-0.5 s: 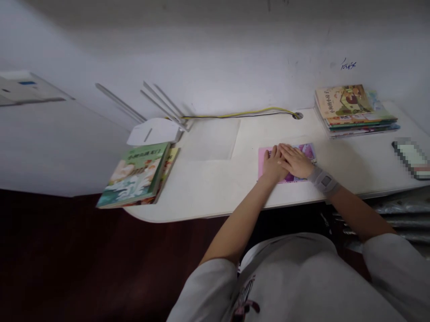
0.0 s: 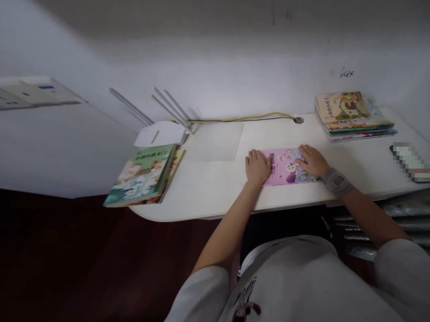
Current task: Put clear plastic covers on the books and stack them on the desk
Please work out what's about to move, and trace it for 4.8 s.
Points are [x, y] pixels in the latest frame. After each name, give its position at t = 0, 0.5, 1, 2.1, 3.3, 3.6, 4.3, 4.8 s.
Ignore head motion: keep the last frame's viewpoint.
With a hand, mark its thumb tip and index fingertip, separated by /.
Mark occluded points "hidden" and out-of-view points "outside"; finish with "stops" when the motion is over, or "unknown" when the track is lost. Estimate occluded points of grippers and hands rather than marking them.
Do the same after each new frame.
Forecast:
pink book in a clear cover: [290, 166] [290, 165] [291, 164] [289, 165] [294, 165] [303, 140] [350, 101] [344, 106]
left hand: [269, 157]/[259, 152] [271, 152]/[268, 142] [269, 150]/[265, 150] [293, 162]/[292, 148] [268, 165]/[265, 163] [265, 143]/[264, 139] [321, 110]/[318, 107] [310, 111]/[305, 104]
right hand: [296, 161]/[297, 149] [300, 153]/[297, 146] [307, 144]/[303, 146] [280, 162]/[280, 149] [294, 158]/[294, 147] [315, 154]/[312, 147] stops

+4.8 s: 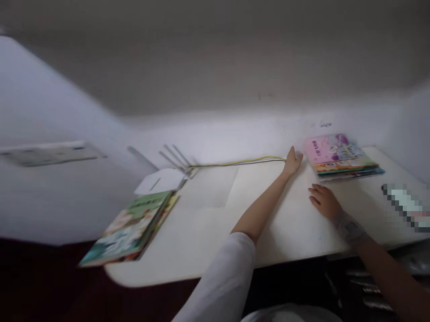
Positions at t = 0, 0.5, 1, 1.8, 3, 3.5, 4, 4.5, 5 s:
green picture book: [128, 227] [128, 227] [128, 227] [128, 227] [131, 230] [128, 232] [238, 206] [259, 217] [261, 217]
clear plastic book cover: [212, 188] [210, 192] [210, 195] [231, 257] [231, 254] [222, 270] stops
left hand: [299, 155]/[295, 149] [210, 196]/[195, 193] [198, 207]/[201, 203] [286, 259]/[295, 244] [163, 217]/[147, 213] [138, 227]/[141, 229] [208, 207]/[215, 207] [238, 218]/[242, 214] [242, 225]/[237, 216]
right hand: [311, 197]/[307, 191] [313, 199]/[310, 192] [314, 198]/[311, 191] [300, 207]/[303, 193] [267, 248]/[267, 227] [268, 247]/[267, 228] [284, 229]/[280, 213] [302, 230]/[299, 218] [302, 230]/[301, 218]

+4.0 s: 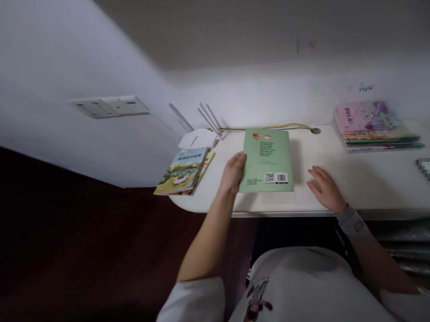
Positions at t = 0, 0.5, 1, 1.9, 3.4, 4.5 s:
green picture book: [267, 161] [282, 175] [283, 175] [292, 174] [293, 180] [293, 182]
clear plastic book cover: [275, 191] [275, 191] [275, 191] [311, 170] [315, 174] [310, 173]
left hand: [247, 154]/[250, 157] [267, 171]/[269, 169] [270, 177]/[264, 170] [316, 189]/[322, 179] [324, 177]/[321, 167] [312, 156]/[306, 157]
right hand: [308, 183]/[305, 171] [323, 188]/[320, 178] [323, 188]/[322, 179] [326, 187]/[327, 176] [325, 177]/[322, 169] [327, 170]/[320, 161]

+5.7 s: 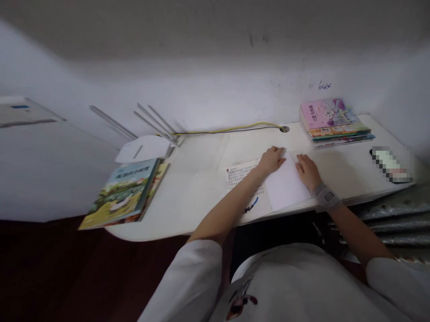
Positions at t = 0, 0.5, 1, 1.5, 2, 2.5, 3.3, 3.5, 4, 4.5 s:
green picture book: [266, 186] [266, 187] [265, 188] [268, 186] [270, 185] [269, 185] [275, 181] [279, 179] [278, 178] [270, 182]
clear plastic book cover: [272, 182] [266, 187] [265, 188] [268, 187] [268, 185] [265, 186] [271, 183] [273, 182] [273, 179] [265, 183]
left hand: [285, 159]/[283, 148] [226, 185]/[223, 175] [252, 169]/[244, 155] [248, 166]/[242, 160] [235, 175]/[232, 163] [252, 163]/[245, 152] [243, 162]/[229, 146] [242, 162]/[233, 148] [236, 201]/[239, 183] [230, 196]/[232, 186]
right hand: [297, 164]/[295, 157] [285, 178]/[285, 167] [282, 186]/[278, 173] [286, 193]/[282, 171] [288, 188]/[286, 168] [283, 199]/[278, 176] [289, 196]/[285, 172] [291, 195]/[288, 171] [288, 194]/[286, 175] [280, 196]/[280, 183]

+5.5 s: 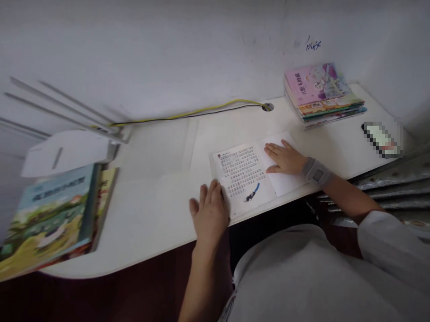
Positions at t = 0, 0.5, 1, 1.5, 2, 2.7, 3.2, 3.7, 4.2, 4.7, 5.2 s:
green picture book: [261, 174] [263, 171] [262, 172] [263, 173] [264, 173] [291, 158] [288, 162] [287, 161] [284, 164] [282, 164] [281, 163]
clear plastic book cover: [254, 176] [256, 174] [257, 174] [261, 174] [260, 174] [244, 173] [244, 173] [244, 173] [236, 173] [233, 173] [232, 175]
left hand: [219, 197]/[220, 185] [220, 197]/[220, 184] [215, 201]/[217, 184] [269, 193]/[259, 175] [210, 179]/[211, 178] [290, 182]/[285, 166] [291, 190]/[280, 166] [292, 189]/[280, 165] [249, 181]/[240, 165] [248, 182]/[236, 166] [250, 184]/[236, 166]
right hand: [265, 171]/[263, 150] [268, 169]/[267, 148] [264, 192]/[256, 173] [267, 197]/[258, 180] [267, 196]/[258, 178] [318, 151]/[296, 146] [306, 164]/[307, 147] [294, 152]/[284, 131] [246, 171]/[237, 157] [241, 168]/[232, 155] [247, 149]/[249, 131]

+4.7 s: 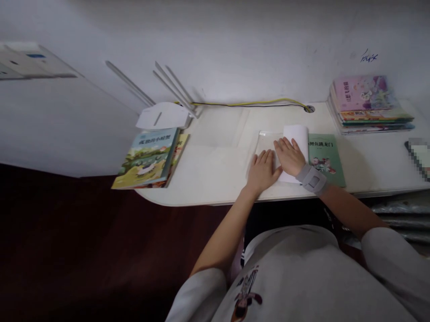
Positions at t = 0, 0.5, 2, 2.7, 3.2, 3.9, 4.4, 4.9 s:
green picture book: [314, 159] [312, 159] [312, 162] [312, 162] [310, 162] [309, 162] [306, 163] [304, 163]
left hand: [281, 168]/[273, 152] [282, 170]/[273, 152] [283, 168]/[273, 152] [280, 165]/[275, 151] [295, 183]/[293, 162] [299, 187]/[305, 174] [294, 187]/[300, 174] [292, 187]/[298, 174]
right hand: [278, 154]/[273, 142] [286, 140]/[290, 126] [285, 147]/[290, 140] [287, 138]/[287, 131] [293, 149]/[294, 134] [294, 154]/[288, 139] [290, 155]/[286, 138] [288, 158]/[285, 140]

